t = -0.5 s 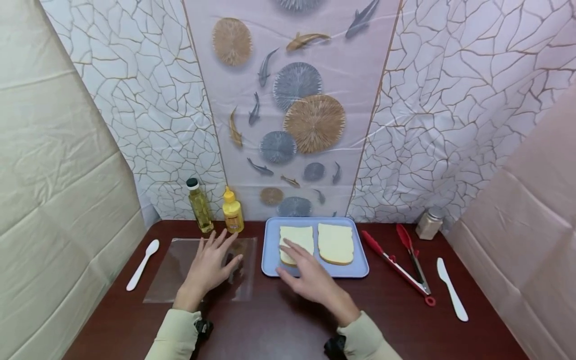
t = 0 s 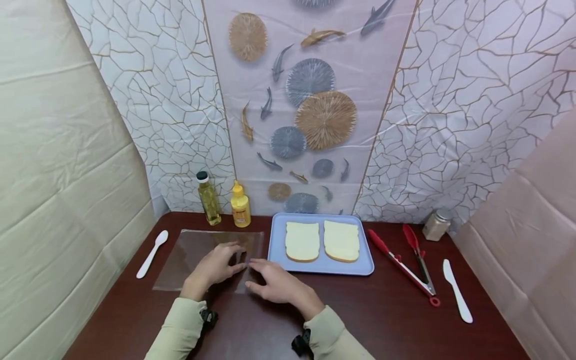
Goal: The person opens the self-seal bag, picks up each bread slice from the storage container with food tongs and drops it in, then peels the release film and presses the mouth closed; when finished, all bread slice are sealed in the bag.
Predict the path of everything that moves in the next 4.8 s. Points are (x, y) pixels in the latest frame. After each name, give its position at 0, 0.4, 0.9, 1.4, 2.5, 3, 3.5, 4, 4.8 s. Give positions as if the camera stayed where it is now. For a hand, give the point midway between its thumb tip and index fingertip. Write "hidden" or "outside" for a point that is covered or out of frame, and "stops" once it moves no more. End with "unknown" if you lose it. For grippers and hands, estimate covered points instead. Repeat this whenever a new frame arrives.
left hand: (252, 256) (252, 255) (250, 261) (246, 252) (246, 248) (240, 241) (244, 237) (246, 241) (250, 244)
right hand: (254, 272) (256, 275) (257, 276) (258, 277) (236, 276) (243, 276) (245, 276) (257, 261) (404, 235)

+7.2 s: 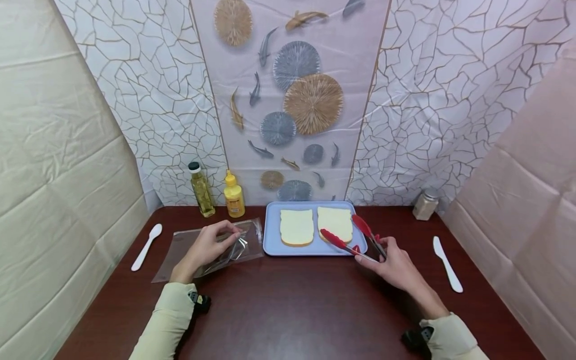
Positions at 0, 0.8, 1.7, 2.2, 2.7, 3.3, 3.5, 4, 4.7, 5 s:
red-tipped metal food tongs: (363, 249) (359, 246) (364, 238) (351, 234) (325, 237) (310, 243) (307, 242) (300, 239) (299, 243) (296, 244)
white bread slice: (335, 224) (334, 222) (336, 217) (314, 214) (285, 226) (269, 237) (266, 238) (258, 237) (254, 243) (252, 242)
right hand: (373, 248) (369, 246) (372, 236) (360, 233) (335, 237) (320, 243) (317, 242) (311, 238) (308, 244) (305, 245)

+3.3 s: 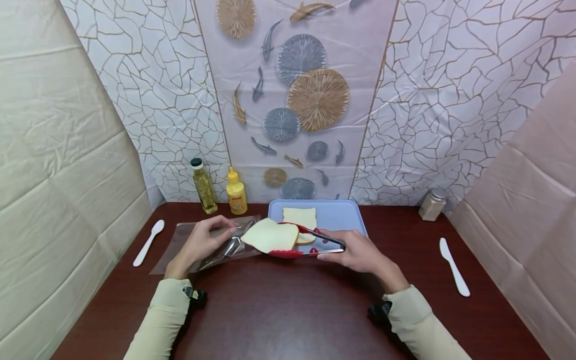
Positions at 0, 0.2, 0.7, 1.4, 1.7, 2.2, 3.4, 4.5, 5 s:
red-tipped metal food tongs: (312, 243) (309, 242) (302, 239) (300, 243) (297, 245) (290, 247) (274, 247) (265, 251) (264, 251)
white bread slice: (271, 236) (268, 237) (260, 235) (255, 241) (253, 240) (248, 240) (237, 245) (230, 249) (237, 247)
right hand: (323, 242) (320, 242) (313, 238) (310, 243) (307, 244) (301, 246) (286, 246) (278, 248) (278, 250)

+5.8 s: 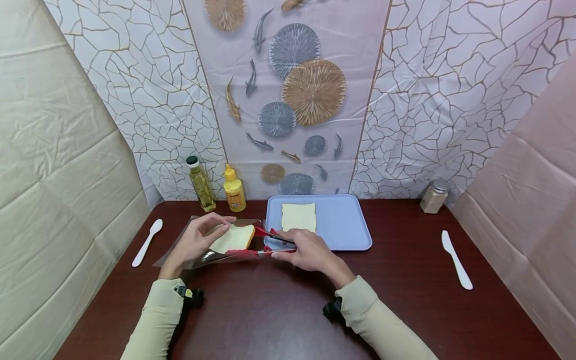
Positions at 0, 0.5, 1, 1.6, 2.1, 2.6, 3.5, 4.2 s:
red-tipped metal food tongs: (267, 243) (272, 241) (268, 243) (256, 245) (262, 242) (288, 239) (322, 235) (344, 236)
left hand: (235, 226) (237, 225) (240, 227) (244, 232) (242, 238) (241, 238) (250, 235) (247, 234)
right hand: (279, 242) (285, 240) (280, 242) (268, 242) (276, 240) (299, 239) (333, 236) (355, 237)

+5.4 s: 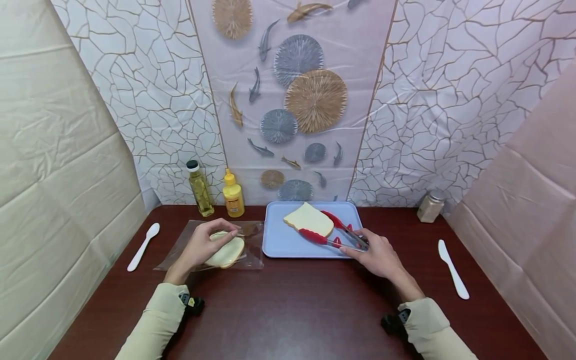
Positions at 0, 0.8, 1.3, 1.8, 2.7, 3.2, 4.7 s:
red-tipped metal food tongs: (341, 237) (334, 239) (327, 246) (319, 250) (325, 242) (320, 249) (266, 245)
white bread slice: (309, 221) (294, 228) (282, 239) (275, 245) (281, 233) (275, 245) (234, 242)
right hand: (353, 238) (345, 242) (338, 248) (331, 251) (337, 244) (331, 250) (279, 244)

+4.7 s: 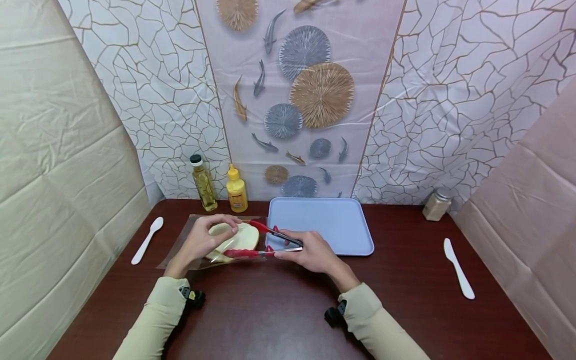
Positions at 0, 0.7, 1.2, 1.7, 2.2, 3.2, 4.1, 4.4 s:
red-tipped metal food tongs: (269, 242) (257, 243) (253, 245) (257, 243) (276, 246) (406, 235) stops
white bread slice: (237, 238) (227, 240) stops
right hand: (282, 241) (269, 241) (265, 242) (269, 242) (289, 246) (413, 239) (416, 243) (414, 245)

